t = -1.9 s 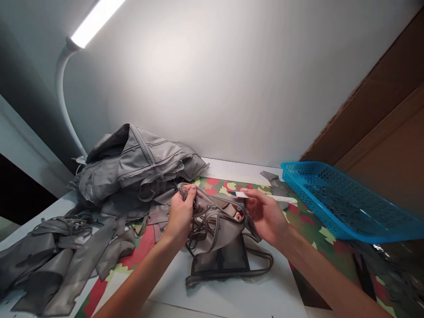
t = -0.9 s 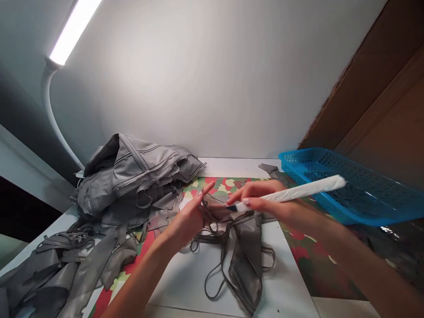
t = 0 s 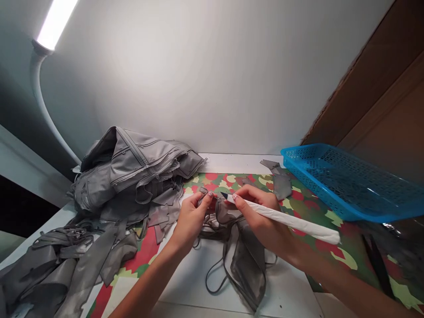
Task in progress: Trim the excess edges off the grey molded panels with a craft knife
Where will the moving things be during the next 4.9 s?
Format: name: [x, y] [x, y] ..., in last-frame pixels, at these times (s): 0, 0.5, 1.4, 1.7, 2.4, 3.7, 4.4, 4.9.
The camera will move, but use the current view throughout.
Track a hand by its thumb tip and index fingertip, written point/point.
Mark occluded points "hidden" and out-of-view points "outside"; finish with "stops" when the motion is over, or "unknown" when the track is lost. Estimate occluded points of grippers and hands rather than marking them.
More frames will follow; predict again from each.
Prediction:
white-handled craft knife: [278, 217] [276, 214] [278, 212] [280, 208] [274, 212] [278, 214] [333, 198] [334, 195]
grey molded panel with stringy edges: [237, 245] [236, 246] [236, 246] [237, 246] [235, 246] [236, 242] [223, 231] [228, 221]
left hand: [216, 192]/[220, 200] [217, 195]/[216, 207] [225, 202]/[223, 212] [222, 201]/[221, 210] [220, 201]/[218, 207] [200, 187]/[202, 191] [177, 181]/[178, 187] [193, 191]/[180, 198]
right hand: [234, 196]/[236, 210] [231, 201]/[231, 212] [232, 198]/[230, 208] [234, 197]/[234, 208] [234, 203]/[231, 212] [235, 194]/[236, 207] [279, 167]/[273, 179] [265, 169]/[257, 177]

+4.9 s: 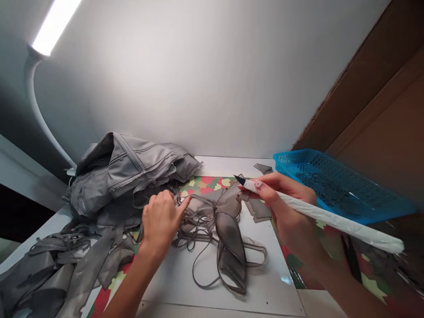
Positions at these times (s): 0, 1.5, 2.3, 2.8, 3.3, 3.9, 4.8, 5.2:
white-handled craft knife: [311, 211] [263, 224] [278, 233] [262, 252] [255, 255] [249, 259] [242, 261] [252, 251]
left hand: [190, 198]/[178, 205] [226, 222]/[224, 236] [227, 224]/[224, 234] [227, 225]/[224, 233] [226, 224]/[224, 233] [226, 221]/[225, 232] [229, 228]/[227, 235] [228, 228]/[226, 235]
right hand: [256, 184]/[249, 190] [235, 223]/[237, 232] [242, 228]/[247, 239] [237, 232]/[234, 239] [240, 238]/[236, 243] [234, 234]/[232, 240] [232, 236]/[230, 238] [244, 222]/[241, 226]

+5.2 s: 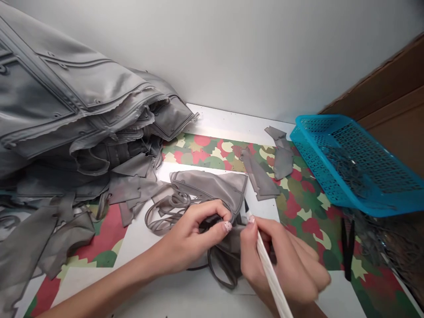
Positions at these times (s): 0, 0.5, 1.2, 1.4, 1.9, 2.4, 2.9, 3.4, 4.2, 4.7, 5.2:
white-handled craft knife: [268, 268] [276, 264] [268, 275] [275, 275] [291, 264] [290, 265] [261, 268] [256, 279] [301, 225] [288, 246] [283, 230]
short grey offcut: hidden hidden hidden hidden hidden hidden hidden [226, 273] [267, 193] [254, 201] [271, 193]
left hand: [228, 221]/[224, 231] [232, 223]/[231, 231] [226, 208]/[223, 222] [224, 204]/[221, 214] [222, 202]/[218, 214] [221, 206]/[219, 217] [215, 217]/[220, 224] [200, 188]/[201, 197] [192, 181]/[194, 191] [198, 192]/[201, 207] [196, 186]/[207, 193]
right hand: [254, 215]/[251, 222] [265, 228]/[256, 228] [257, 240]/[249, 250] [251, 242]/[245, 258] [247, 226]/[250, 250] [245, 225]/[248, 247] [244, 229]/[239, 240] [244, 252]/[235, 260] [272, 186]/[269, 192] [267, 196]/[266, 196] [246, 204]/[240, 212]

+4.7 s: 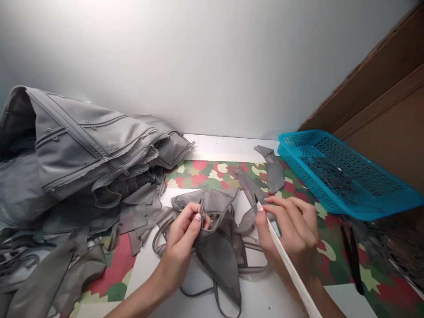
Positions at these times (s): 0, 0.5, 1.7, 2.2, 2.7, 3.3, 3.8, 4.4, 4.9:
white-handled craft knife: [285, 259] [276, 243] [274, 238] [283, 240] [293, 254] [271, 270] [260, 274] [253, 279] [266, 273]
short grey offcut: [250, 218] [265, 210] stops
left hand: [201, 214]/[204, 228] [199, 209]/[210, 214] [222, 230]/[226, 218] [224, 233]/[227, 221] [222, 242]/[226, 223] [219, 234]/[218, 232] [216, 233]/[219, 241] [213, 240]/[219, 248] [208, 232]/[213, 244]
right hand: [262, 212]/[260, 212] [243, 221]/[238, 229] [240, 227]/[244, 244] [244, 226]/[248, 242] [240, 228]/[248, 248] [239, 236]/[237, 247] [235, 244]/[234, 253] [234, 247]/[231, 259] [236, 237]/[240, 252]

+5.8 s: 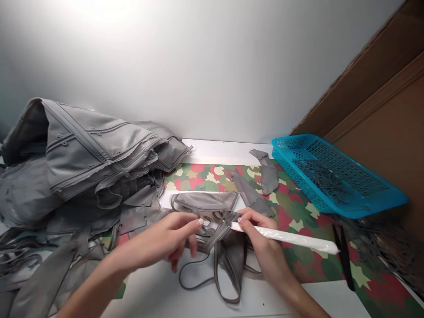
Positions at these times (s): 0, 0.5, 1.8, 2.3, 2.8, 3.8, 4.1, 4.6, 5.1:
white-handled craft knife: [282, 237] [277, 246] [290, 255] [312, 229] [311, 218] [329, 270] [268, 252] [228, 182] [259, 183]
grey molded panel with stringy edges: [217, 233] [218, 229] [213, 235] [224, 225] [225, 220] [225, 220] [230, 212] [217, 186] [218, 183]
thin grey gasket outline: hidden hidden hidden hidden hidden [200, 301] [189, 281] [202, 260] [217, 235]
left hand: [204, 218]/[200, 232] [220, 232]/[215, 233] [144, 174]/[136, 186] [58, 153]/[35, 164] unknown
right hand: [241, 218]/[247, 235] [236, 224]/[239, 240] [242, 227]/[249, 241] [264, 210]/[270, 221] [266, 206]/[273, 218] [265, 230]/[261, 240] [230, 232]/[225, 238] [206, 172]/[203, 173] [228, 170]/[226, 181]

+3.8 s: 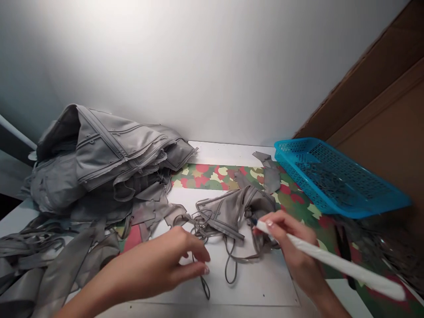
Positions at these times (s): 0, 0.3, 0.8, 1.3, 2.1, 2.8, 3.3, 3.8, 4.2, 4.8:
white-handled craft knife: [323, 256] [268, 243] [232, 180] [260, 179] [286, 268] [283, 258] [282, 257] [266, 258] [259, 263] [289, 253]
grey molded panel with stringy edges: [229, 216] [234, 210] [220, 185] [222, 181] [233, 178] stops
thin grey gasket outline: [204, 283] [195, 267] [206, 247] [221, 222] [228, 279] [221, 242] [221, 242] [222, 243] [221, 244] [217, 238]
left hand: [204, 261]/[207, 264] [199, 232]/[187, 240] [187, 189]/[188, 196] [222, 225]/[224, 239] [198, 241]/[200, 248] [191, 214]/[191, 216] [186, 210]/[183, 214] unknown
right hand: [265, 222]/[261, 231] [232, 224]/[228, 230] [211, 170]/[208, 171] [232, 167]/[229, 177] [244, 253]/[249, 254] [261, 223]/[260, 227] [257, 227]/[256, 229] [252, 229]/[248, 234] [252, 234]/[243, 237] [264, 233]/[264, 238]

